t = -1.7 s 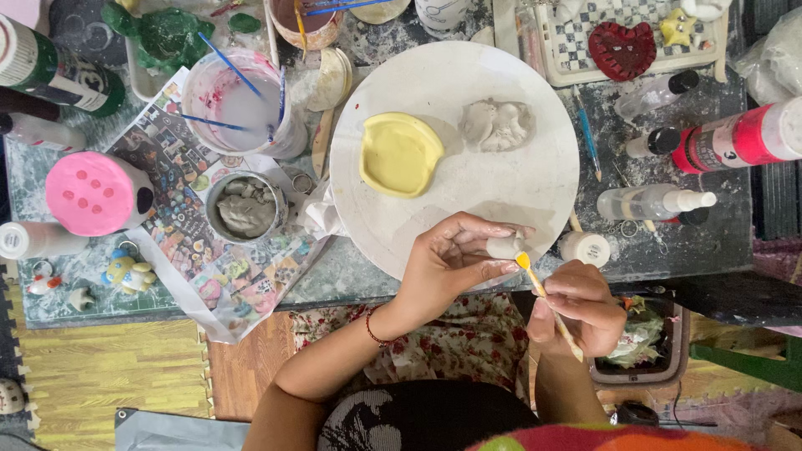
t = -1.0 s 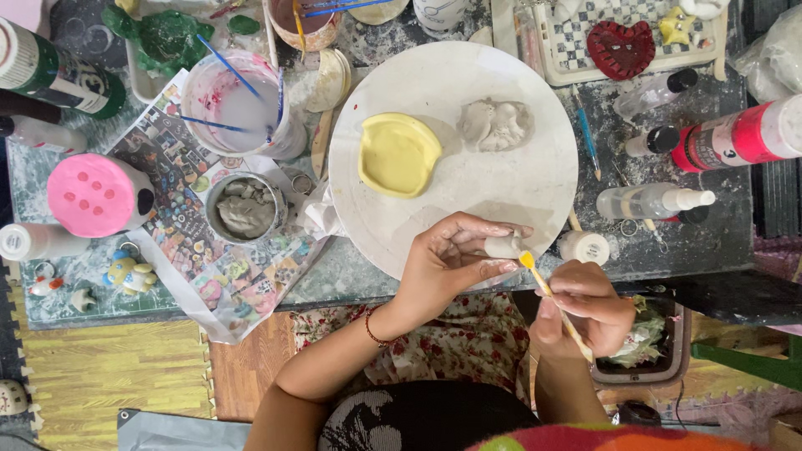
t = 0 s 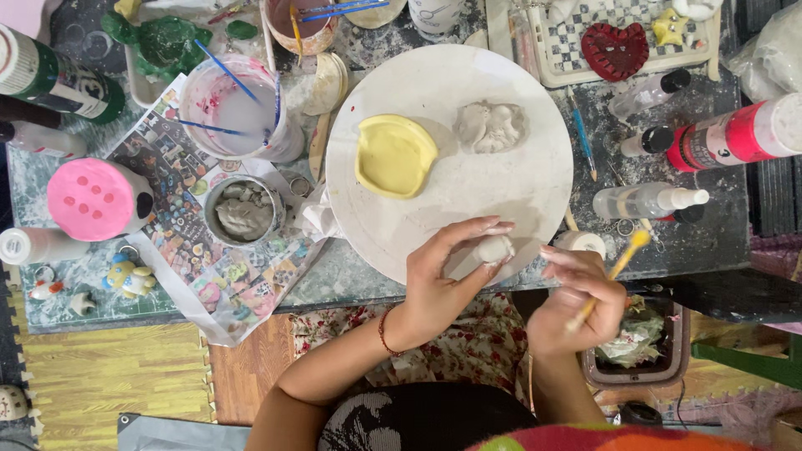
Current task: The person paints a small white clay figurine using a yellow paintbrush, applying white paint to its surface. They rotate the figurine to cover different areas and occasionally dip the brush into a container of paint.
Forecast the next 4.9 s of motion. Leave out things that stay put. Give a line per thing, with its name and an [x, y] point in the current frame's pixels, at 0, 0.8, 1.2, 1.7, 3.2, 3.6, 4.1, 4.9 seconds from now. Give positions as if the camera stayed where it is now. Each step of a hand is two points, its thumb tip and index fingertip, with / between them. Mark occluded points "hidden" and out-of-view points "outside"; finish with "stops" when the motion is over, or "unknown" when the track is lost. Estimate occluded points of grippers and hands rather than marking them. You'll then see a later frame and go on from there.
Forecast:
small pale clay figurine: [495, 249] [499, 251] [500, 245] [475, 255] [456, 237] [460, 234] [479, 229] [490, 225]
yellow-tipped brush tool: [610, 277] [578, 267] [581, 261] [564, 251] [488, 216] stops
clear spray bottle with white nozzle: [647, 200] [647, 200] [647, 200] [647, 200] [647, 200] [643, 196] [701, 221] [559, 299]
left hand: [499, 261]/[493, 222] [498, 261]/[494, 227] [497, 260]/[498, 215] [450, 272]/[473, 208] [448, 262]/[464, 216] [462, 258]/[459, 221] [476, 250]/[478, 206] [492, 244]/[495, 196]
right hand: [572, 282]/[578, 272] [518, 253]/[549, 279] [524, 244]/[555, 266] [486, 271]/[537, 264] [567, 217]/[585, 200] [625, 193]/[667, 174] [754, 237]/[799, 209] [530, 292]/[566, 281]

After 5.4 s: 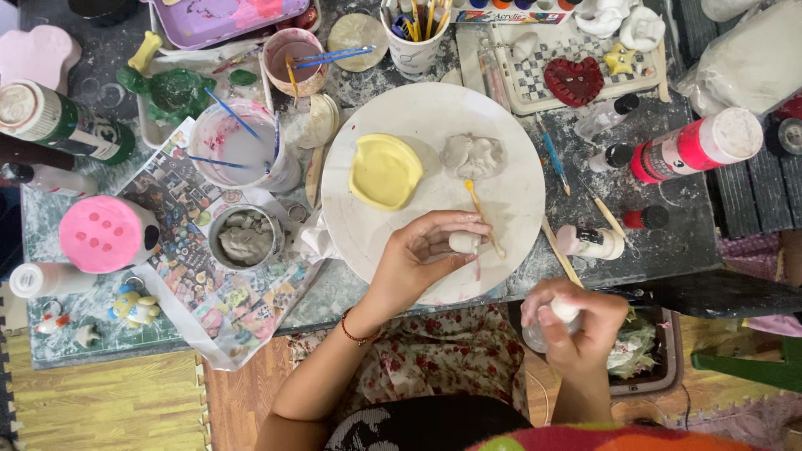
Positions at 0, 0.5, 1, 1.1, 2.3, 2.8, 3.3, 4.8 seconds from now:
small pale clay figurine: [464, 242] [420, 248] [390, 265] [391, 266] [400, 271] stops
clear spray bottle with white nozzle: [551, 319] [606, 252] [580, 250] [584, 251] [559, 188] [545, 191] stops
left hand: [467, 261]/[475, 219] [424, 264]/[423, 234] [384, 286]/[397, 256] [388, 295]/[398, 254] [402, 292]/[411, 252] [426, 253]/[431, 218] [435, 230]/[443, 198] [446, 254]/[452, 241]
right hand: [543, 311]/[569, 294] [616, 242]/[670, 225] [593, 243]/[638, 221] [594, 242]/[640, 223] [552, 196]/[625, 166] [476, 205]/[486, 198] [472, 191]/[478, 188] [458, 256]/[468, 239]

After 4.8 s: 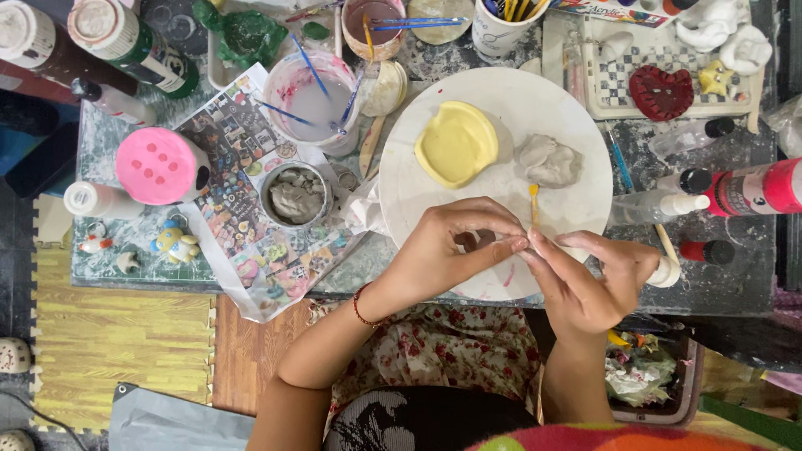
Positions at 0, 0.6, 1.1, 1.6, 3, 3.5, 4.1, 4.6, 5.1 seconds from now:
small pale clay figurine: [469, 259] [469, 259] [468, 264] [460, 256] [503, 260] [509, 267] [514, 275] [515, 273] [510, 269]
left hand: [513, 250]/[522, 237] [482, 272]/[500, 224] [461, 286]/[478, 255] [458, 272]/[467, 243] [484, 279]/[493, 250] [497, 291]/[500, 236] [508, 304]/[502, 246] [504, 298]/[498, 234] [494, 284]/[501, 229]
right hand: [519, 253]/[538, 238] [530, 250]/[556, 248] [529, 247]/[544, 240] [539, 255]/[550, 250] [538, 279]/[554, 272] [536, 269]/[550, 258] [533, 266]/[545, 254] [543, 280]/[550, 258] [535, 298]/[543, 275]

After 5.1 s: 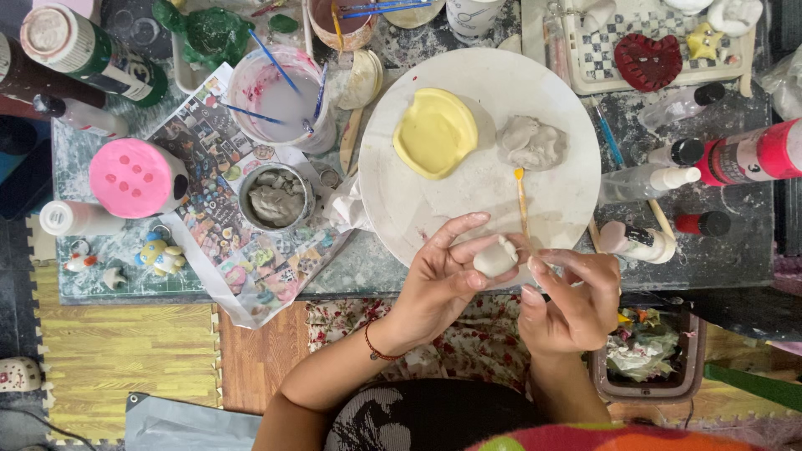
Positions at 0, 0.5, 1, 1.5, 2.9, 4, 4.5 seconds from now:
small pale clay figurine: [495, 258] [491, 257] [485, 258] [486, 267] [500, 271] [500, 288] [500, 290]
yellow-tipped brush tool: [523, 209] [523, 209] [521, 215] [575, 259] [569, 284] [580, 271] [581, 283]
left hand: [479, 275]/[485, 218] [481, 281]/[483, 210] [467, 279]/[494, 208] [483, 293]/[479, 235] [487, 291]/[492, 233] [481, 306]/[495, 249] [481, 308]/[499, 246]
right hand: [521, 287]/[528, 263] [535, 298]/[546, 259] [512, 236]/[542, 223] [578, 266]/[585, 258] [573, 281]/[587, 278] [586, 270]/[594, 259] [587, 280]/[595, 268]

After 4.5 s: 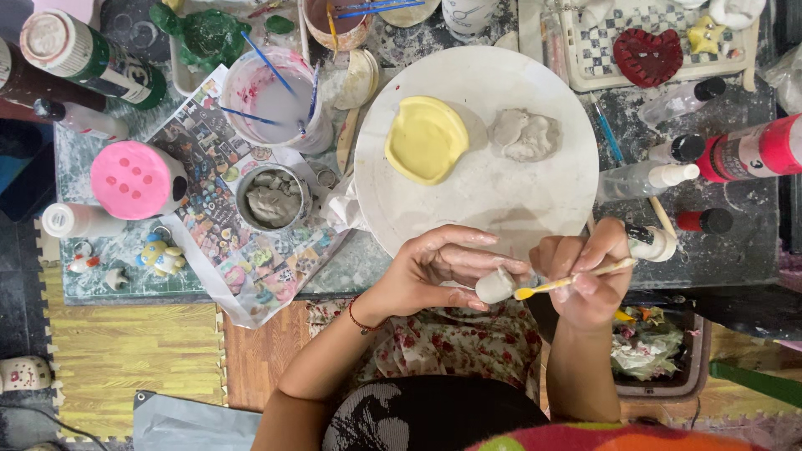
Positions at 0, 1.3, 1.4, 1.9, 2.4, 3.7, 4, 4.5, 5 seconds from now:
small pale clay figurine: [494, 287] [491, 286] [492, 284] [495, 283] [495, 285] [493, 258] [495, 258] [496, 251] [488, 265]
yellow-tipped brush tool: [575, 278] [572, 277] [569, 273] [578, 293] [571, 281] [533, 306] [537, 308] [530, 311] [565, 271]
left hand: [476, 305]/[493, 242] [474, 306]/[493, 244] [473, 304]/[495, 245] [475, 303]/[497, 235] [476, 301]/[499, 240] [489, 279]/[479, 229] [492, 278]/[481, 230] [492, 275]/[479, 228] [473, 279]/[482, 203]
right hand: [582, 275]/[590, 263] [576, 274]/[585, 264] [575, 270]/[579, 260] [582, 291]/[595, 276] [576, 275]/[586, 267] [532, 313]/[551, 309] [535, 314]/[556, 312] [523, 314]/[544, 313] [585, 265]/[575, 266]

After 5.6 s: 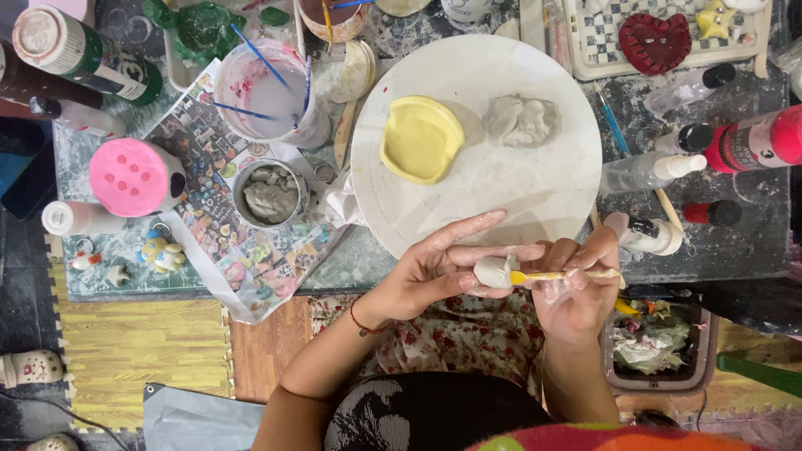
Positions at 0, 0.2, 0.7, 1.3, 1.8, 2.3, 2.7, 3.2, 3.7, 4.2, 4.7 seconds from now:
small pale clay figurine: [495, 271] [494, 271] [489, 273] [490, 264] [489, 261] [486, 252] [485, 243] [480, 240] [484, 252] [486, 270] [483, 266]
yellow-tipped brush tool: [565, 276] [563, 277] [576, 286] [554, 312] [545, 322] [539, 313] [524, 302] [525, 300] [578, 249] [579, 260] [587, 259]
left hand: [475, 276]/[498, 214] [477, 281]/[505, 223] [477, 273]/[504, 215] [480, 273]/[496, 209] [479, 268]/[492, 208] [473, 258]/[484, 202] [473, 251]/[484, 200] [470, 250]/[478, 203] [468, 255]/[489, 208] [468, 267]/[488, 193] [466, 264]/[484, 190]
right hand: [577, 271]/[581, 263] [575, 275]/[581, 266] [586, 285]/[596, 276] [556, 316]/[587, 311] [544, 325]/[576, 325] [533, 317]/[559, 318] [519, 302]/[537, 300] [526, 304]/[537, 300] [606, 252]/[591, 252] [593, 257]/[599, 257] [596, 256]/[610, 257]

